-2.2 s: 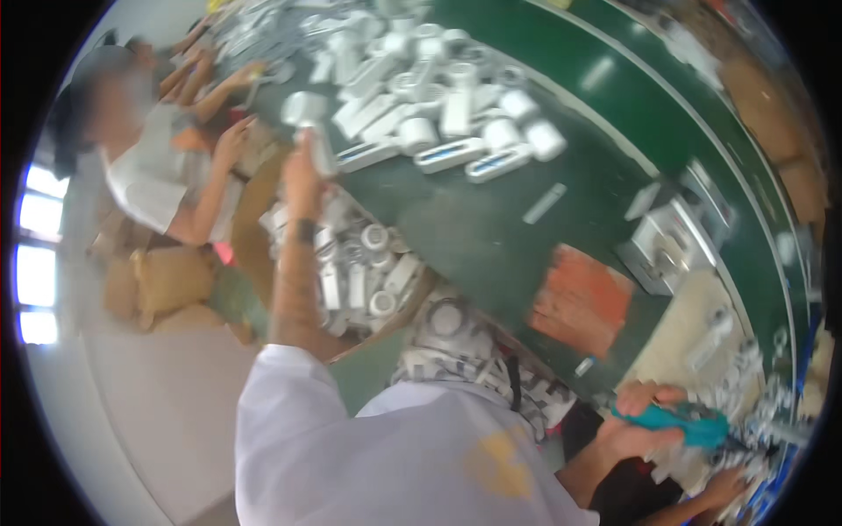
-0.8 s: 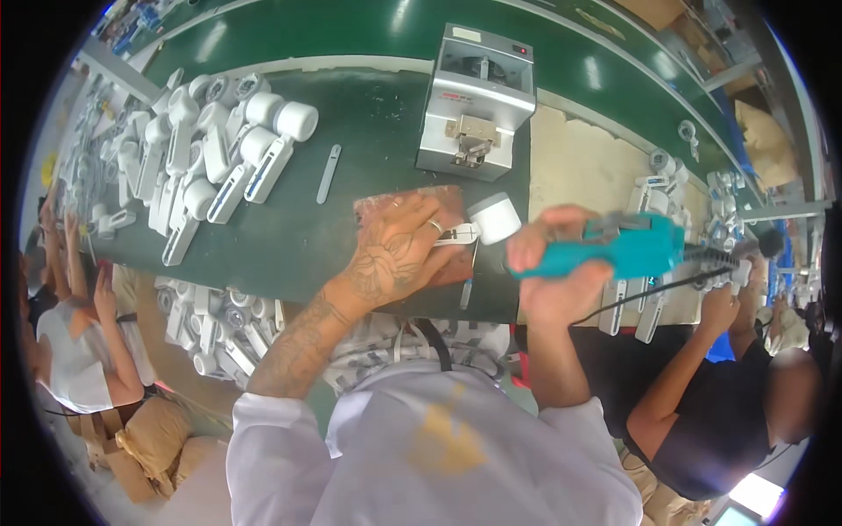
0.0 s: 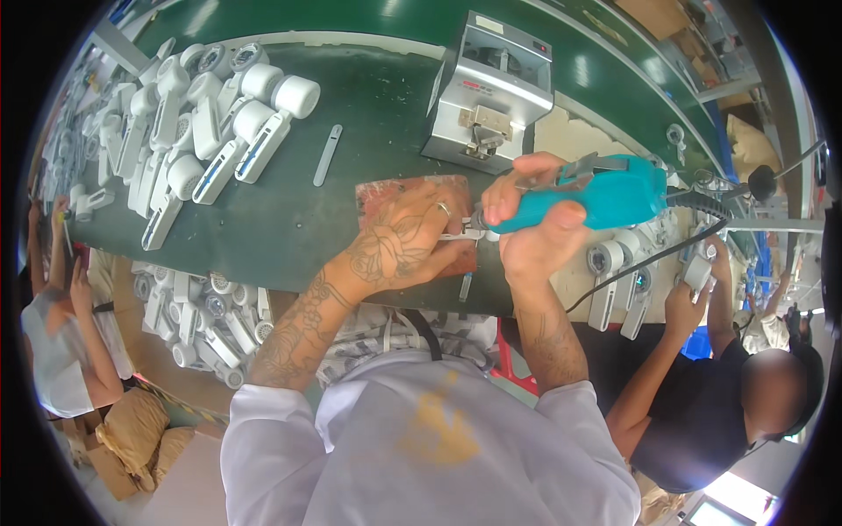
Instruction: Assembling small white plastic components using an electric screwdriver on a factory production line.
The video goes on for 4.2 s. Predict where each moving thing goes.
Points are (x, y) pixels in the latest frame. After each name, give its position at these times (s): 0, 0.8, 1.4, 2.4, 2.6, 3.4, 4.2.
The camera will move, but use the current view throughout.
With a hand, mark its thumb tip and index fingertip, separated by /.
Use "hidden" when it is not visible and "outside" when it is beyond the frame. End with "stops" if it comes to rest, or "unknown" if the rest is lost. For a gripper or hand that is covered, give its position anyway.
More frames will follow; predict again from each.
teal electric screwdriver: (585, 200) (606, 121) (580, 130) (561, 134) (586, 112) (563, 101) (554, 164)
white handheld fan: (463, 230) (468, 206) (468, 211) (466, 208) (466, 206) (465, 209) (461, 213)
left hand: (454, 243)/(449, 225) (457, 207)/(458, 184) (464, 223)/(463, 190) (462, 223)/(458, 189) (460, 220)/(457, 187) (458, 217)/(457, 191) (456, 211)/(461, 186)
right hand: (576, 223)/(516, 159) (605, 112)/(550, 82) (553, 114)/(518, 115) (534, 130)/(502, 131) (572, 101)/(525, 91) (537, 92)/(507, 98) (500, 175)/(493, 180)

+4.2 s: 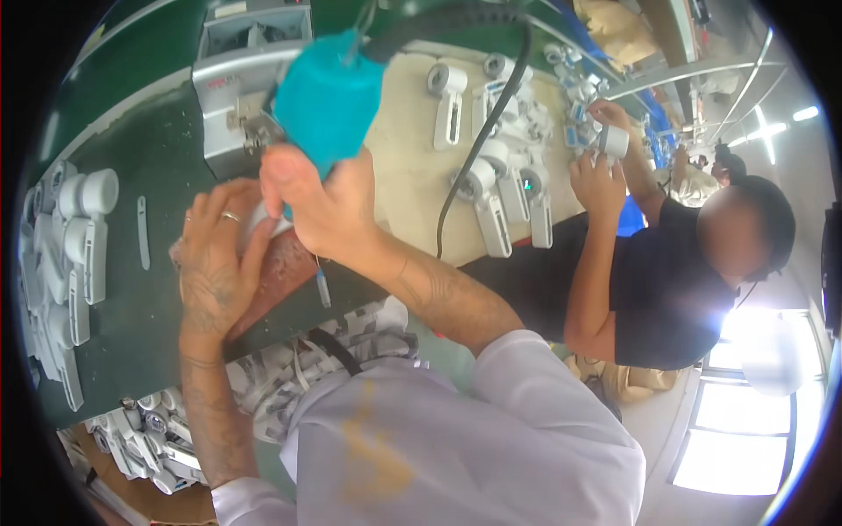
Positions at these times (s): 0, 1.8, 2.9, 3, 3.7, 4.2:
teal electric screwdriver: (324, 112) (609, 278) (357, 45) (341, 38) (329, 62) (311, 82)
white handheld fan: (484, 204) (482, 185) (286, 224) (285, 226) (271, 209) (268, 212)
left hand: (264, 222)/(257, 192) (514, 226)/(488, 221) (287, 245)/(269, 214) (288, 246)/(272, 214) (283, 229)/(262, 195) (281, 229)/(259, 195)
right hand: (259, 164)/(267, 170) (617, 304)/(564, 248) (334, 53)/(293, 57) (308, 41)/(280, 49) (295, 61)/(271, 81) (272, 100)/(266, 119)

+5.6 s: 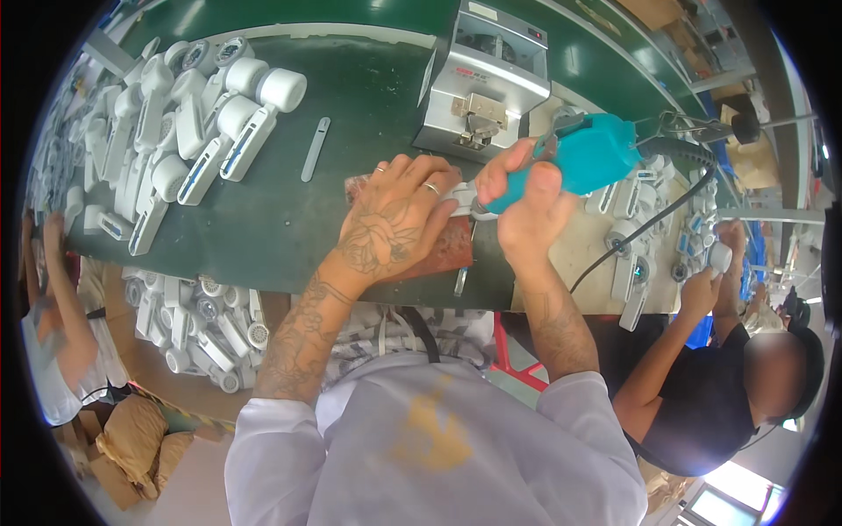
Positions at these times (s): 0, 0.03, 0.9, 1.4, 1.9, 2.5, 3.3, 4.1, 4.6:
teal electric screwdriver: (568, 162) (569, 161) (615, 289) (609, 328) (627, 283) (568, 82) (564, 132) (564, 89) (583, 157)
white handheld fan: (564, 150) (564, 150) (564, 150) (538, 130) (474, 204) (460, 201) (462, 206) (464, 202) (465, 196)
left hand: (449, 207)/(448, 181) (449, 206)/(448, 180) (108, 120)/(95, 111) (587, 157)/(565, 143) (496, 225)/(494, 205) (459, 222)/(457, 187) (460, 219)/(452, 184) (446, 206)/(452, 181) (452, 210)/(450, 181)
right hand: (549, 167)/(507, 158) (547, 167)/(506, 158) (606, 311)/(563, 267) (600, 347)/(571, 301) (622, 298)/(582, 249) (549, 72)/(513, 68) (537, 133)/(503, 128) (544, 77)/(513, 75) (572, 158)/(519, 138)

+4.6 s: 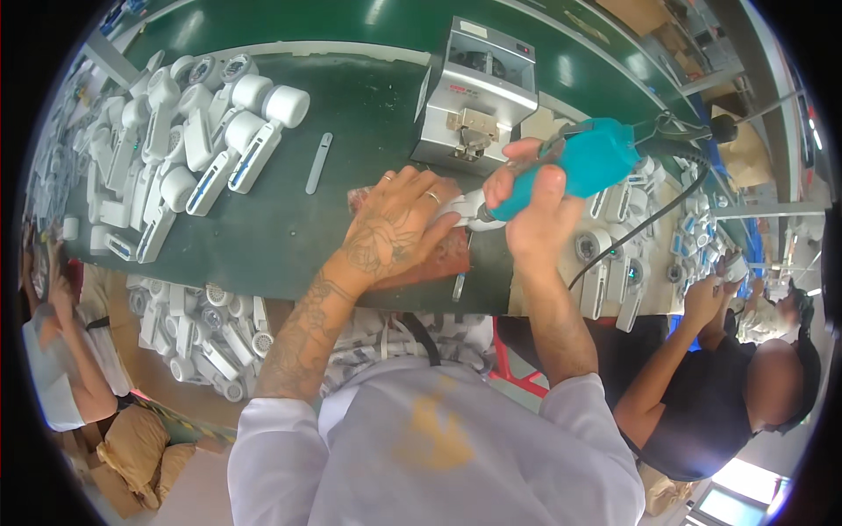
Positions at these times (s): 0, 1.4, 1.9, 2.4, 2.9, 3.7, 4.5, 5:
teal electric screwdriver: (568, 166) (596, 291) (626, 354) (622, 322) (595, 288) (553, 98) (550, 153) (553, 143)
white handheld fan: (593, 266) hidden (606, 265) (581, 245) (485, 230) (462, 221) stops
left hand: (450, 220)/(448, 193) (119, 131)/(108, 126) (594, 291)/(588, 267) (542, 258)/(551, 229) (459, 249)/(454, 228) (461, 234)/(438, 210) (461, 236)/(442, 208) (458, 233)/(440, 200)
right hand: (556, 167)/(511, 150) (598, 302)/(552, 276) (618, 377)/(583, 327) (616, 349)/(583, 299) (586, 311)/(539, 260) (526, 87)/(501, 87) (524, 155)/(495, 150) (533, 136)/(501, 130)

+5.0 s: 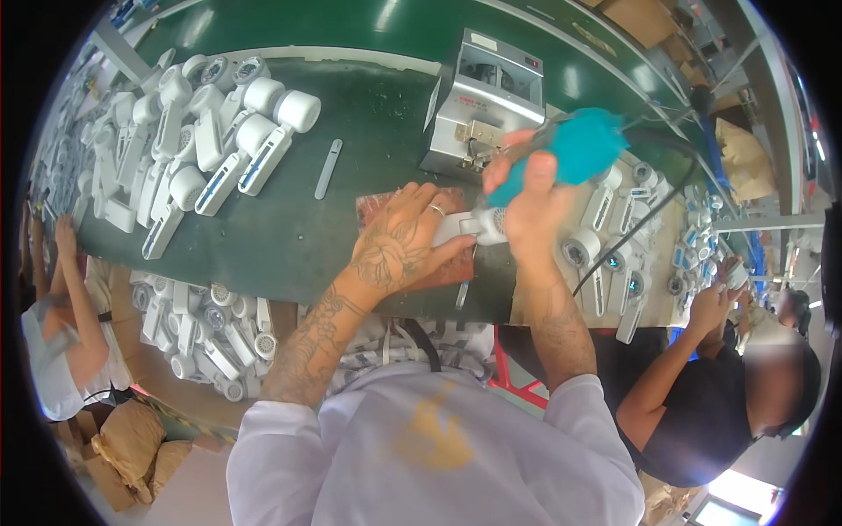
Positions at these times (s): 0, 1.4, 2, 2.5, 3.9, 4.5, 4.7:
teal electric screwdriver: (562, 155) (565, 192) (610, 308) (605, 335) (599, 293) (574, 216) (558, 213)
white handheld fan: (466, 226) (467, 223) (190, 130) hidden hidden hidden hidden
white handheld fan: (584, 267) (584, 267) (584, 267) (584, 267) (471, 227) (460, 235) (460, 235)
left hand: (465, 240)/(449, 207) (455, 229)/(453, 210) (197, 173)/(186, 159) (149, 115)/(127, 110) (460, 244)/(462, 222) (456, 250)/(449, 226) (458, 249)/(454, 224)
right hand: (543, 148)/(511, 141) (542, 200)/(513, 189) (636, 325)/(582, 284) (617, 348)/(577, 308) (601, 311)/(562, 262) (590, 240)/(512, 173) (565, 240)/(500, 174)

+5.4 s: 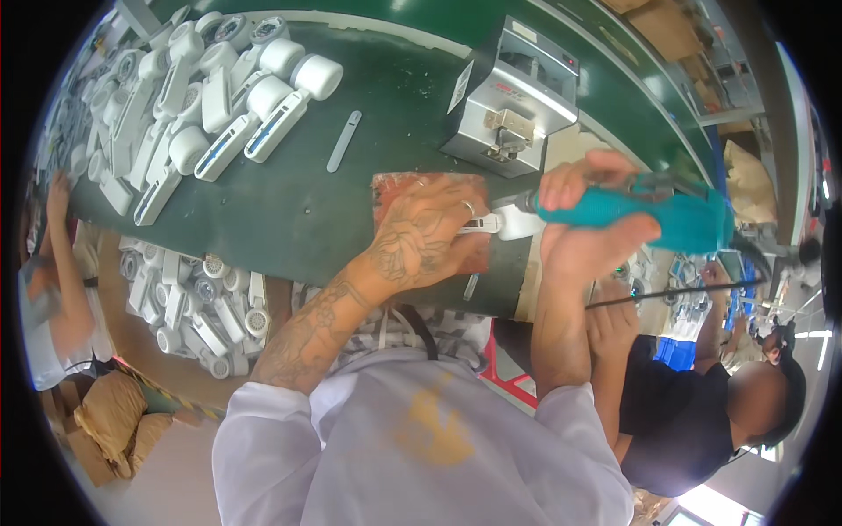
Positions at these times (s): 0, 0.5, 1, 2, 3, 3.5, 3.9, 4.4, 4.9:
teal electric screwdriver: (631, 214) (599, 119) (603, 159) (612, 121) (588, 194) (609, 232) (608, 315) (612, 351) (617, 357)
white handheld fan: (492, 222) (487, 211) (486, 212) (487, 211) (487, 213) (487, 243) (103, 103) hidden hidden
white handheld fan: hidden hidden (583, 261) (583, 261) (583, 261) (583, 261) (583, 261) (583, 261) (564, 230)
left hand: (480, 240)/(479, 216) (479, 222)/(481, 196) (479, 225)/(476, 192) (473, 217)/(475, 191) (474, 219)/(476, 193) (452, 244)/(461, 225) (125, 109)/(111, 109) (570, 268)/(567, 242) (565, 259)/(568, 248)
right hand: (664, 243)/(587, 154) (593, 109)/(550, 97) (591, 151)/(550, 137) (601, 107)/(562, 98) (574, 199)/(534, 180) (630, 246)/(574, 204) (627, 333)/(578, 291) (595, 375)/(572, 325) (618, 376)/(593, 329)

